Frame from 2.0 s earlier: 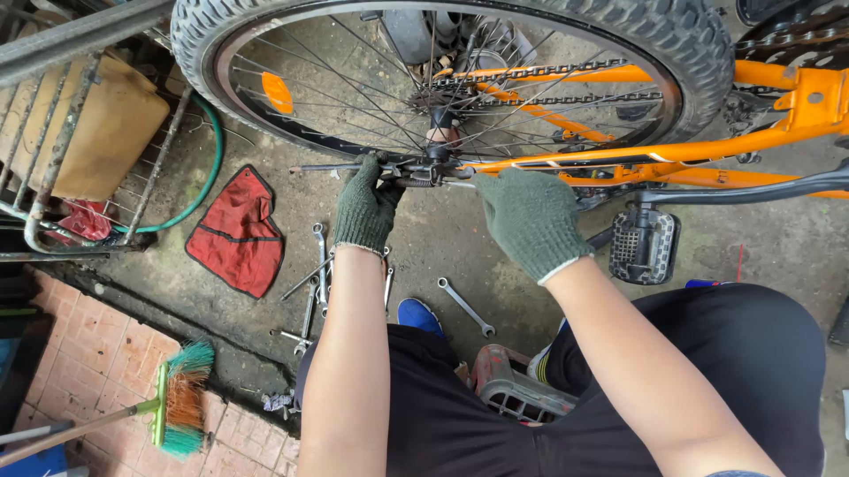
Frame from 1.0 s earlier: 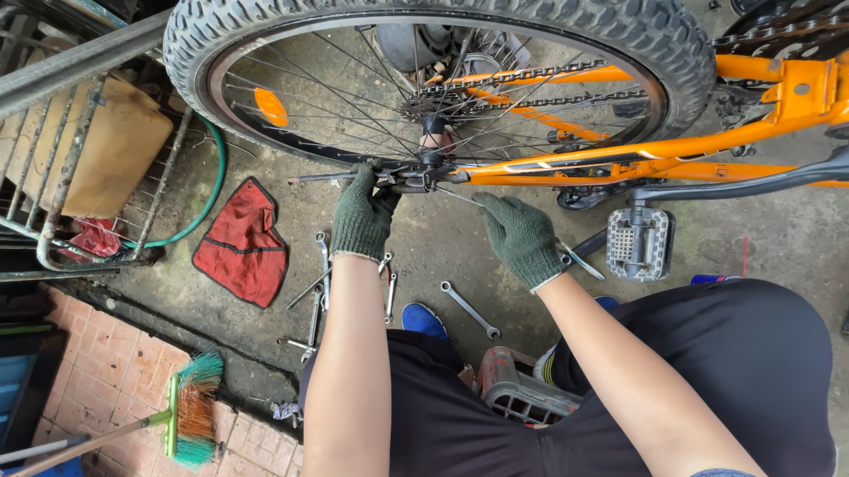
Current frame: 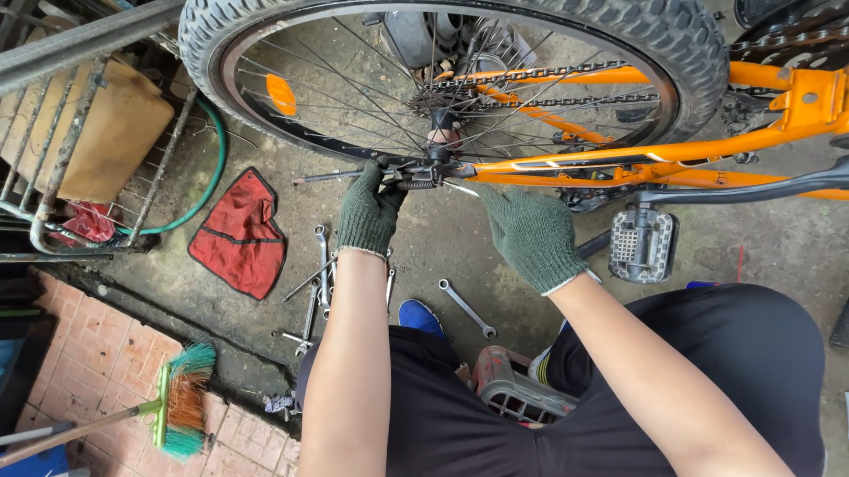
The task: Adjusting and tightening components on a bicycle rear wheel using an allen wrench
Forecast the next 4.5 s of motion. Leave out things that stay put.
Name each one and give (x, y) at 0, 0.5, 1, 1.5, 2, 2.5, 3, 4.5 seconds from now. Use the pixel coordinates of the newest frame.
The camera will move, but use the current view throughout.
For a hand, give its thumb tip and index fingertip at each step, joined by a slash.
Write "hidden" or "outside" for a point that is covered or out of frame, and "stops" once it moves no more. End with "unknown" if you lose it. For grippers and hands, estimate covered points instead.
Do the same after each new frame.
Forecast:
silver combination wrench: (470, 192) (472, 200) (475, 197) (448, 183) (463, 192) (474, 200) (475, 196) (461, 206)
right hand: (485, 216)/(498, 214) (490, 214)/(499, 213) (491, 208)/(488, 197) (467, 192)/(475, 200) (486, 220)/(502, 229) (489, 211)/(504, 216) (491, 211)/(492, 199) (487, 226)/(485, 208)

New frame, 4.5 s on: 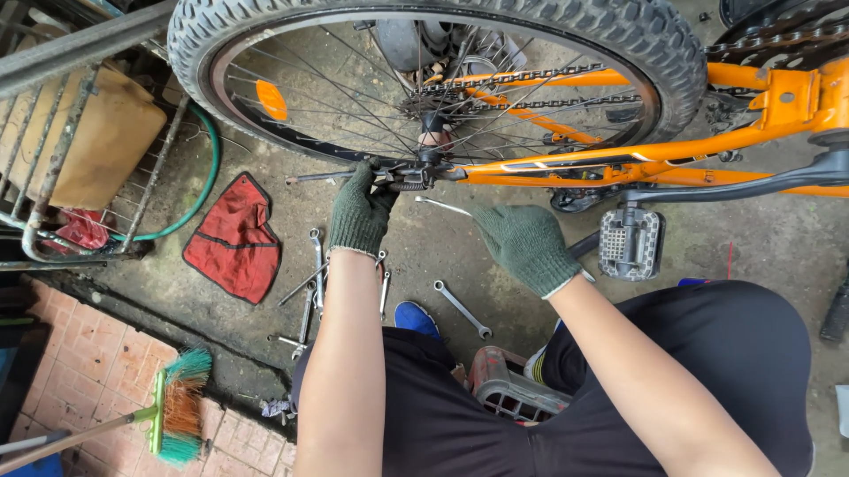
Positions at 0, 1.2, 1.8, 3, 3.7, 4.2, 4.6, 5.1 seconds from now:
silver combination wrench: (454, 208) (467, 190) (467, 192) (430, 250) (456, 202) (460, 200) (460, 198) (449, 184)
right hand: (479, 227)/(477, 210) (489, 209)/(490, 198) (472, 205)/(483, 200) (445, 269)/(440, 262) (474, 219)/(477, 210) (478, 217)/(478, 207) (476, 212)/(478, 207) (464, 231)/(485, 201)

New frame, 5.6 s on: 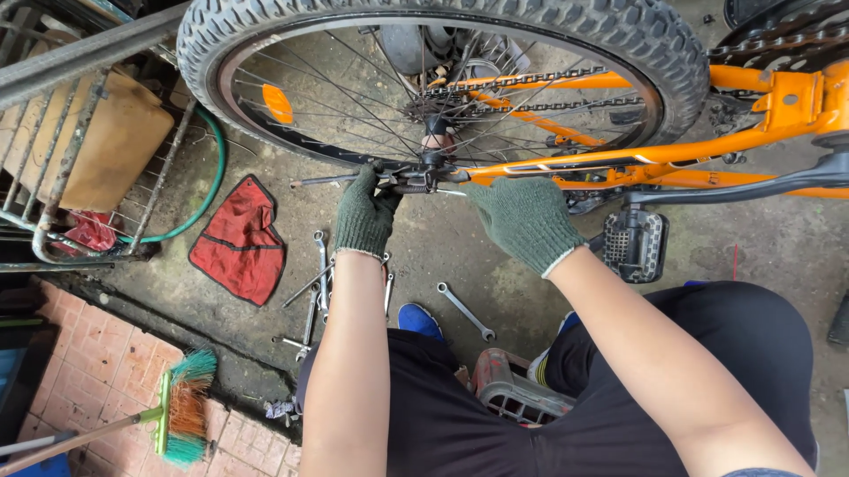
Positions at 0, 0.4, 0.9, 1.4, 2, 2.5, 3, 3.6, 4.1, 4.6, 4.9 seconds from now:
silver combination wrench: (459, 193) (468, 224) (462, 200) (461, 199) (443, 208) (461, 200) (462, 199) (451, 191) (453, 206) (462, 196) (460, 197)
right hand: (487, 209)/(490, 209) (483, 234)/(494, 230) (476, 215)/(479, 203) (481, 212)/(484, 209) (467, 216)/(471, 207) (473, 213)/(474, 203) (474, 212)/(476, 207) (476, 212)/(480, 215) (487, 234)/(495, 223) (477, 210)/(478, 197) (478, 209)/(477, 198)

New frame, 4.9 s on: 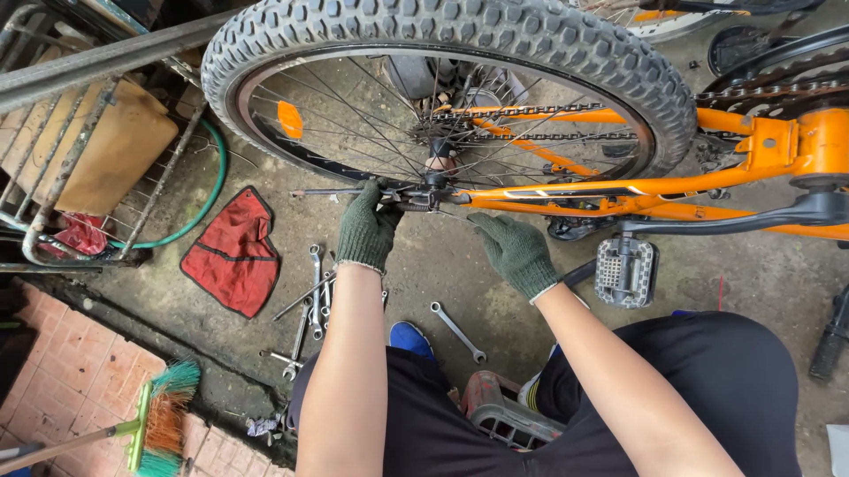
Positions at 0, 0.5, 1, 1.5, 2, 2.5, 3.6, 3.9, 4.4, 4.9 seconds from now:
silver combination wrench: (460, 219) (462, 209) (455, 213) (455, 251) (461, 244) hidden (462, 209) stops
right hand: (478, 231)/(477, 221) (475, 218)/(486, 218) (470, 230)/(485, 234) (466, 269)/(458, 266) (444, 271)/(443, 268) (436, 211)/(423, 207) (432, 214)/(426, 212) (439, 213)/(427, 212) (440, 212)/(430, 211) (439, 214)/(440, 216)

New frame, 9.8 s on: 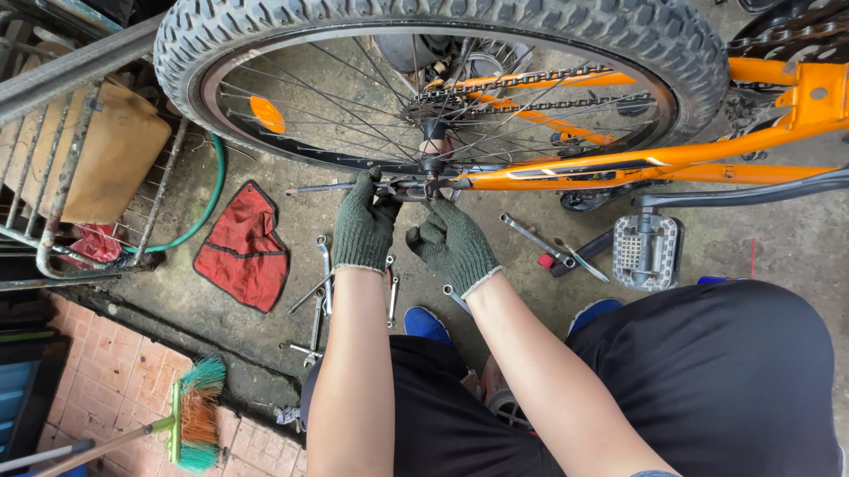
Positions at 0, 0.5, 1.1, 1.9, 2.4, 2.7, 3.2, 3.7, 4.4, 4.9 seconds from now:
right hand: (433, 205)/(422, 200) (438, 203)/(427, 202) (436, 202)/(435, 209) (432, 202)/(447, 224) (434, 204)/(427, 202) stops

